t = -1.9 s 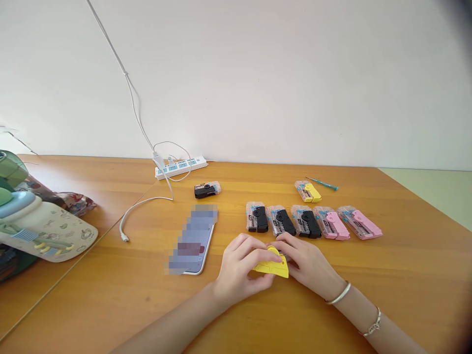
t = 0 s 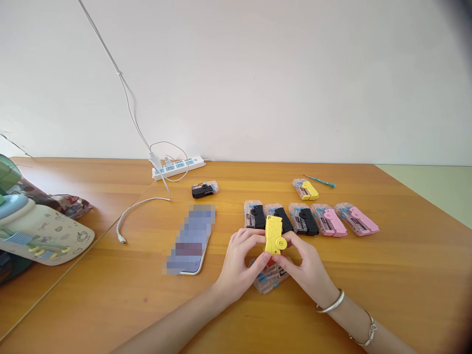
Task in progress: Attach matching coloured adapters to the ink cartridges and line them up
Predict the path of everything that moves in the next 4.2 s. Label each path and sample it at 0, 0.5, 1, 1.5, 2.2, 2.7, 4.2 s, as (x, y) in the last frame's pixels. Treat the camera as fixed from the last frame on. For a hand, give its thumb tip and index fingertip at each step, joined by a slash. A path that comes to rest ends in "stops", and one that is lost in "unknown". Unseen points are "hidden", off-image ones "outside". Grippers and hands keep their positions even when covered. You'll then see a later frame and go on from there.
yellow plastic adapter: (274, 236) (268, 238) (265, 240) (261, 234) (270, 243) (265, 261) (261, 254)
left hand: (267, 250)/(274, 249) (264, 243)/(268, 254) (263, 248)/(258, 262) (257, 237)/(259, 253) (264, 250)/(272, 248) (273, 254)/(276, 261) (265, 250)/(264, 262)
right hand: (273, 252)/(276, 251) (275, 253)/(275, 249) (276, 252)/(275, 257) (271, 236)/(268, 241) (285, 244)/(277, 242) (280, 257)/(275, 249) (275, 252)/(270, 248)

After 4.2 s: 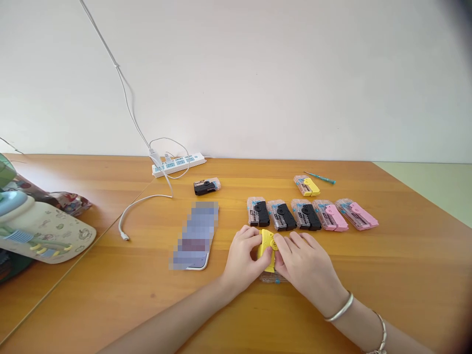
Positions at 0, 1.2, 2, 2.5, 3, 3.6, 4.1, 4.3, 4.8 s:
yellow plastic adapter: (266, 249) (269, 244) (268, 245) (268, 245) (269, 244) (269, 244) (271, 231) (276, 232) (268, 228)
left hand: (270, 244)/(269, 256) (271, 241)/(276, 246) (270, 239)/(275, 247) (269, 238)/(273, 250) (273, 243)/(275, 251) (276, 248)/(275, 254) (273, 248)/(280, 238) (277, 247)/(282, 242) (266, 234)/(272, 243)
right hand: (280, 246)/(275, 243) (287, 240)/(281, 239) (282, 245)/(277, 242) (280, 247)/(277, 249) (282, 246)/(282, 246) (280, 246)/(282, 254) (285, 241)/(280, 242) (287, 240)/(281, 243) (286, 238)/(273, 239)

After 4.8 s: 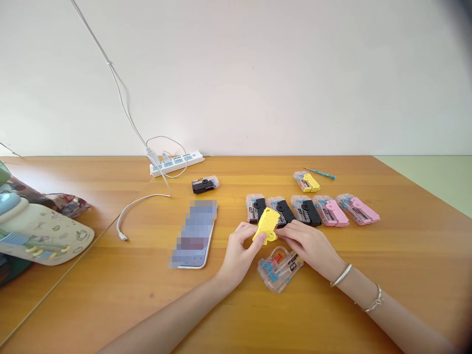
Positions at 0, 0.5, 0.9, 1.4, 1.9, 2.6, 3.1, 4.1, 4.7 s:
yellow plastic adapter: (267, 225) (268, 226) (268, 226) (271, 228) (273, 229) (280, 235) (299, 213) (297, 210) (282, 238)
clear cartridge with yellow end: (280, 269) (280, 269) (280, 269) (280, 269) (280, 269) (280, 269) (290, 268) (268, 242) (265, 248)
left hand: (265, 231)/(271, 240) (266, 233)/(271, 243) (264, 232)/(269, 243) (269, 237)/(270, 251) (275, 243)/(272, 253) (278, 248)/(273, 256) (292, 292)/(293, 259) (261, 243)/(269, 245) (260, 243)/(270, 257)
right hand: (285, 234)/(273, 236) (285, 240)/(285, 242) (284, 238)/(285, 239) (279, 241)/(280, 243) (279, 241)/(281, 240) (279, 240)/(281, 226) (304, 209)/(302, 208) (300, 214)/(297, 209) (281, 236)/(271, 233)

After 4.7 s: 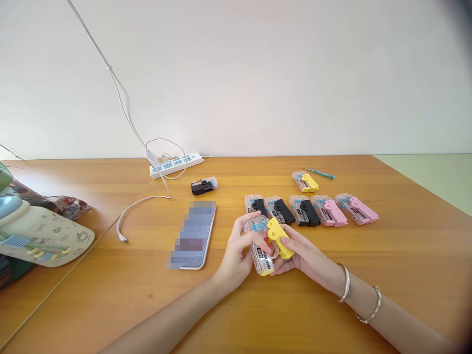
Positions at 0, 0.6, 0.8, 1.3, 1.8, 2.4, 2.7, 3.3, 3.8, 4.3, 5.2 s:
yellow plastic adapter: (280, 238) (283, 240) (284, 240) (287, 247) (283, 248) (282, 251) (281, 254) (282, 257) (282, 253) (287, 250) (277, 247)
clear cartridge with yellow end: (260, 248) (265, 253) (261, 248) (264, 250) (261, 247) (260, 247) (260, 247) (261, 252) (262, 251) (270, 250) (264, 244)
left hand: (258, 243)/(268, 257) (261, 247)/(271, 264) (261, 243)/(269, 259) (257, 241)/(270, 233) (265, 239)/(263, 213) (262, 238)/(259, 221) (262, 238)/(261, 222) (263, 242)/(264, 227) (259, 237)/(263, 224) (269, 249)/(261, 219) (266, 244)/(259, 218)
right hand: (279, 236)/(269, 233) (281, 238)/(266, 229) (281, 239)/(269, 232) (280, 245)/(272, 242) (277, 248)/(271, 234) (276, 249)/(267, 238) (275, 252)/(264, 237) (276, 254)/(264, 244) (277, 244)/(268, 237) (283, 239)/(275, 229) (277, 238)/(269, 218)

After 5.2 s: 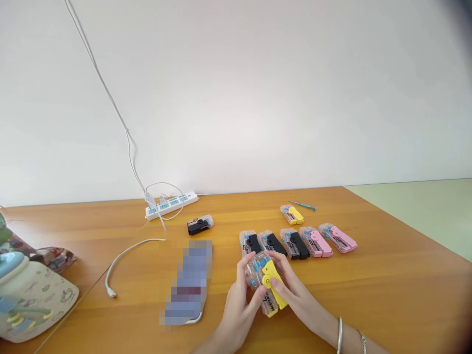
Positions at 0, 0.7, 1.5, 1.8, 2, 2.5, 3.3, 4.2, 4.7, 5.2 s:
yellow plastic adapter: (274, 283) (281, 220) (290, 216) (293, 215) stops
clear cartridge with yellow end: (262, 282) (274, 215) (284, 214) (287, 214) stops
pink plastic adapter: (344, 238) (344, 238) (344, 238) (346, 235) (347, 233) (351, 229) (275, 290) (284, 283) (286, 280) (293, 281)
clear cartridge with pink end: (334, 238) (334, 238) (334, 238) (332, 235) (331, 233) (342, 227) (259, 290) (268, 300) (268, 298) (271, 293)
left hand: (263, 281)/(255, 255) (260, 284)/(269, 279) (271, 311)/(289, 320) (263, 311)/(286, 323) (263, 308)/(284, 322) (265, 302)/(283, 314) (265, 276)/(264, 265) (274, 291)/(274, 276) (272, 287)/(274, 270) (274, 294)/(274, 268)
right hand: (272, 273)/(264, 254) (281, 209)/(276, 200) (273, 212)/(272, 210) (298, 213)/(292, 212) (327, 226)/(320, 223) (341, 235)/(338, 225) (278, 309)/(267, 287) (289, 286)/(278, 273) (292, 285)/(277, 267) (295, 279)/(284, 268)

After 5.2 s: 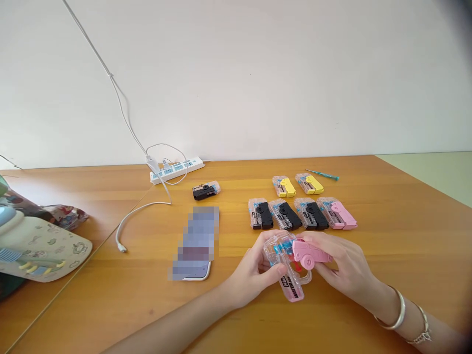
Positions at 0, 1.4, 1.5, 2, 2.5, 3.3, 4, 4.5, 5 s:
pink plastic adapter: (310, 254) (317, 247) (315, 250) (305, 264) (287, 246) (270, 245) (271, 242) (286, 256) (283, 267)
clear cartridge with pink end: (285, 266) (290, 288) (292, 288) (290, 297) stops
left hand: (288, 267)/(288, 239) (293, 282)/(289, 265) (293, 282)/(293, 263) (292, 270)/(288, 261) (285, 254)/(283, 269) (273, 249)/(261, 266) (274, 247)/(277, 260) (279, 257)/(288, 261) (277, 254)/(284, 270)
right hand: (311, 251)/(300, 239) (310, 244)/(309, 236) (308, 248)/(307, 240) (297, 259)/(300, 253) (301, 255)/(298, 253) (286, 250)/(289, 258) (296, 236)/(296, 246) (297, 250)/(285, 247) (294, 258)/(288, 258)

